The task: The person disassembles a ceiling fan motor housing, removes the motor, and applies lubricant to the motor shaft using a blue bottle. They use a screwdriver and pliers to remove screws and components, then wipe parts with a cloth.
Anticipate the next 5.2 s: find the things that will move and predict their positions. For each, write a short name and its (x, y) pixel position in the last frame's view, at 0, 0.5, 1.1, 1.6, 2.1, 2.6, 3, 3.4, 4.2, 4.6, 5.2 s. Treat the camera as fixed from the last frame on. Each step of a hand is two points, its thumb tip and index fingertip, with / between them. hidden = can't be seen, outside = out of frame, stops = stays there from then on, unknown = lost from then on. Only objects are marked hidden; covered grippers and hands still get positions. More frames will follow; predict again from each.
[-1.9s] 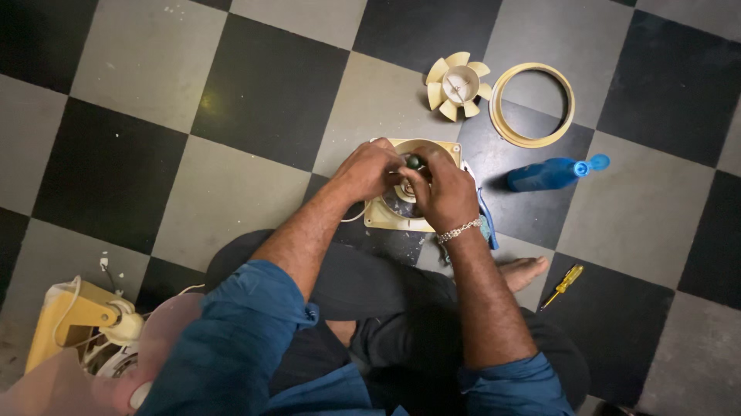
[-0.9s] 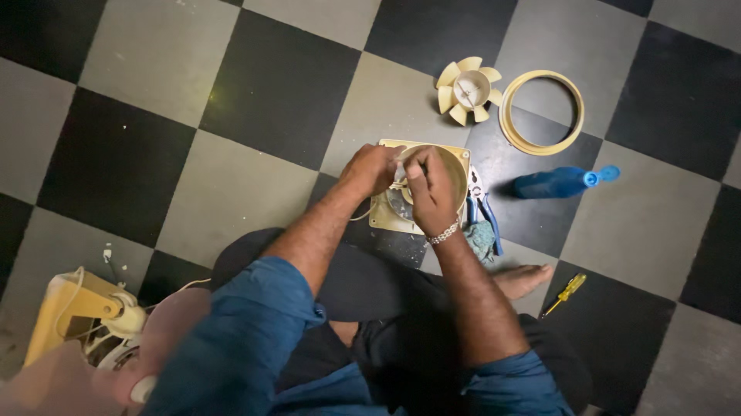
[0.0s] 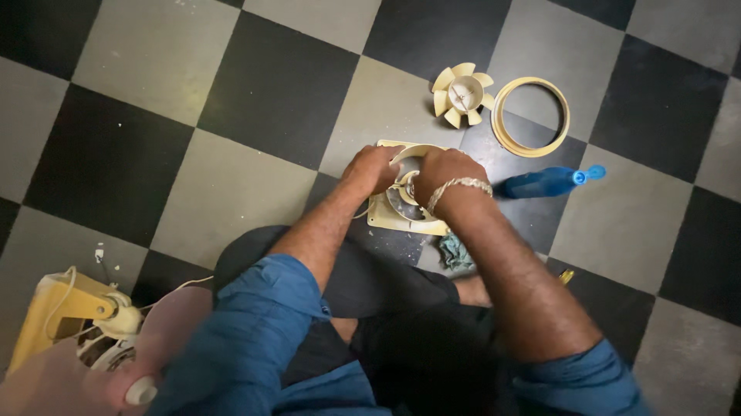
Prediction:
green-handled screwdriver: hidden hidden hidden hidden (482, 195) (469, 191) (464, 190) (478, 189) (511, 188) (506, 206) (518, 214)
blue-green cloth rag: (454, 252) (454, 252) (454, 252) (454, 252) (454, 252) (454, 252) (454, 252) (454, 252) (454, 252) (454, 252) (471, 248)
left hand: (399, 166)/(403, 149) (389, 170)/(407, 147) (409, 159)/(414, 147) (395, 172)/(408, 145) (403, 172)/(403, 145) (401, 170)/(403, 147) (394, 177)/(406, 143) (392, 179)/(406, 144) (392, 172)/(404, 139) (400, 174)/(400, 140) (410, 140)/(384, 128)
right hand: (419, 178)/(431, 170) (416, 183)/(421, 176) (413, 186)/(410, 178) (431, 169)/(445, 163) (463, 194)/(478, 190) (460, 190)/(474, 193) (458, 190)/(475, 192) (444, 194)/(461, 181) (501, 208)/(503, 209) (493, 220)/(504, 222) (491, 213)/(514, 215)

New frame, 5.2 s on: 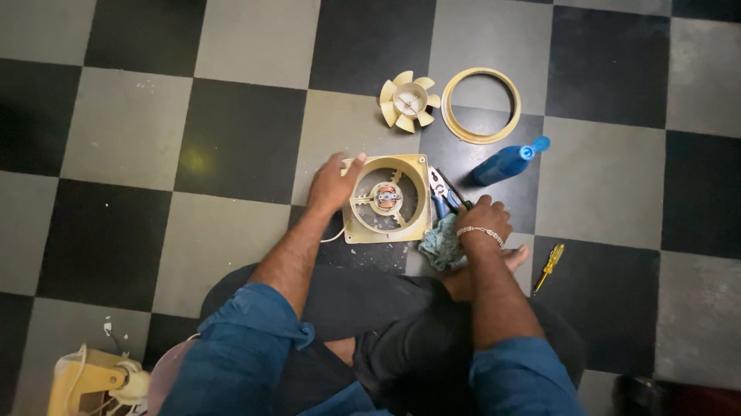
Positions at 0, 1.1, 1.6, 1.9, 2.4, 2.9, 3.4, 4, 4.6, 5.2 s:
cream square fan housing: (387, 199) (392, 199) (394, 195) (400, 150) (453, 205) (450, 224) (444, 220) (439, 217) (436, 213) (437, 194)
blue-green cloth rag: (442, 244) (373, 206) (436, 214) (457, 246) (493, 237) stops
round white motor cap: hidden hidden hidden hidden (450, 187) (448, 208) (440, 198) (434, 195) (431, 192) (434, 176)
left hand: (364, 158)/(343, 152) (372, 184)/(364, 187) (376, 180)/(372, 182) (380, 166)/(351, 144) (397, 242)/(398, 248) (426, 260)/(398, 296) (398, 266)/(391, 269) (383, 262)/(384, 254) (370, 254)/(373, 239) (386, 243)/(343, 182)
right hand: (460, 207)/(484, 204) (387, 206)/(377, 190) (450, 208)/(460, 192) (452, 234)/(467, 225) (573, 167)/(498, 142) (573, 170)/(501, 149) (569, 161)/(498, 144) (566, 164)/(494, 147) (561, 168)/(491, 150) (539, 173)/(472, 155)

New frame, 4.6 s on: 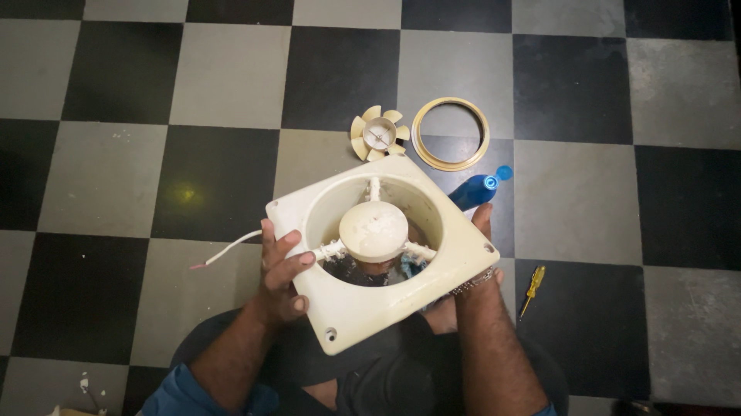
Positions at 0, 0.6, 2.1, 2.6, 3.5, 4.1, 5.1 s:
cream square fan housing: (380, 251) (378, 232) (342, 220) (348, 220) (341, 213) stops
yellow tester screwdriver: (533, 289) (533, 289) (518, 287) (464, 272) (368, 246) (364, 249) (358, 246)
round white motor cap: (374, 230) (374, 214) (347, 220) (352, 220) (343, 212) stops
left hand: (313, 299)/(308, 287) (321, 289)/(268, 233) (355, 238)/(351, 197) (344, 243)/(358, 202) (350, 237)/(338, 188) (349, 233)/(342, 186) (348, 230)/(340, 187)
right hand: (504, 195)/(437, 181) (483, 201)/(420, 187) (513, 251)/(533, 255) (523, 267)/(539, 264) (384, 259)/(381, 252) (363, 258)/(366, 242) (355, 259)/(356, 237)

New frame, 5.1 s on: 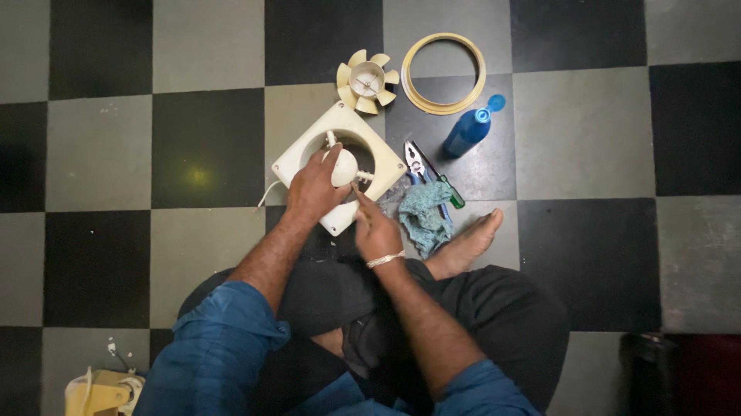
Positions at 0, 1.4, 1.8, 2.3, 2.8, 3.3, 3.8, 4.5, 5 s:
yellow tester screwdriver: (361, 201) (360, 201) (369, 206) (373, 213) (389, 193) (384, 192) (381, 192) (388, 188) (390, 189)
round white motor cap: (342, 168) (339, 167) (340, 167) (340, 172) (342, 170) (344, 168) (342, 172) (325, 160) (333, 179)
left hand: (350, 186)/(338, 142) (344, 195)/(342, 152) (346, 191)/(340, 153) (330, 200)/(346, 150) (340, 196)/(348, 147) (346, 190)/(347, 147) (325, 187)/(344, 158) (319, 171)/(318, 156) (318, 203)/(324, 195)
right hand: (358, 212)/(357, 191) (363, 216)/(362, 196) (366, 212)/(365, 193) (366, 214)/(364, 194) (363, 191)/(367, 195) (363, 190)/(366, 196) (360, 190)/(363, 197) (367, 186)/(370, 196) (370, 187)/(371, 198)

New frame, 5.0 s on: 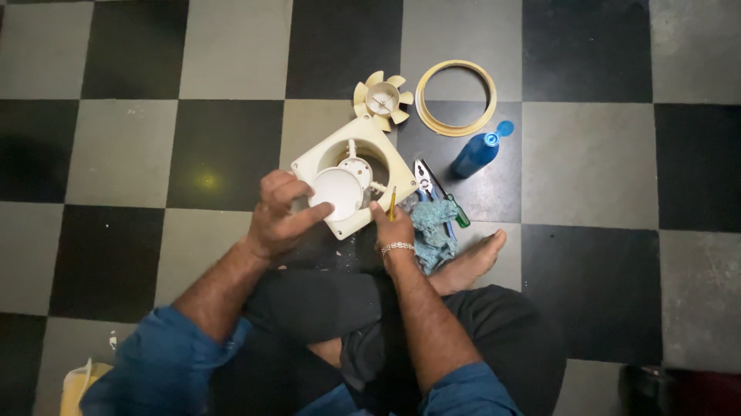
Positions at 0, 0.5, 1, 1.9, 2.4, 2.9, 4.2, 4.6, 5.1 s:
yellow tester screwdriver: (393, 205) (393, 205) (393, 204) (411, 196) (402, 194) (396, 196) stops
round white motor cap: (336, 194) (315, 200) (314, 198) (254, 176) (259, 191) stops
left hand: (320, 215)/(327, 209) (295, 210)/(298, 212) (293, 207)/(298, 211) (259, 180)/(251, 173) (261, 157)/(248, 150) (339, 193)/(351, 181) (330, 180)/(326, 173) (325, 174)/(326, 173) (316, 173)/(323, 167)
right hand: (373, 201)/(374, 212) (375, 202)/(376, 212) (373, 202)/(375, 210) (405, 200)/(407, 204) (397, 206)/(402, 197) (395, 208)/(400, 199) (389, 205)/(401, 195) stops

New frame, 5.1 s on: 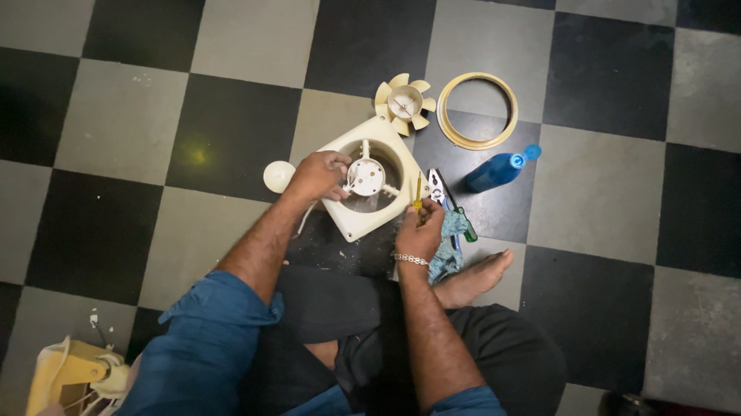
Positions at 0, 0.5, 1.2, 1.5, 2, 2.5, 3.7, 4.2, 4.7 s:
blue-green cloth rag: (448, 243) (448, 243) (426, 228) (380, 261) stops
yellow tester screwdriver: (418, 196) (395, 232) (392, 257) hidden hidden hidden hidden hidden hidden
blue-handled pliers: (440, 200) (440, 200) (440, 200) (440, 204) (449, 208) (401, 213) (399, 191) stops
left hand: (344, 169)/(349, 164) (355, 175)/(358, 167) (359, 175)/(355, 166) (363, 186)/(364, 170) (361, 183)/(359, 176) stops
right hand: (412, 208)/(424, 202) (396, 243)/(405, 238) (427, 227)/(440, 226) (425, 231)/(443, 223) (445, 232)/(474, 230) (395, 254)/(392, 239) (422, 209)/(420, 194) (425, 207)/(424, 191) (429, 202)/(428, 181)

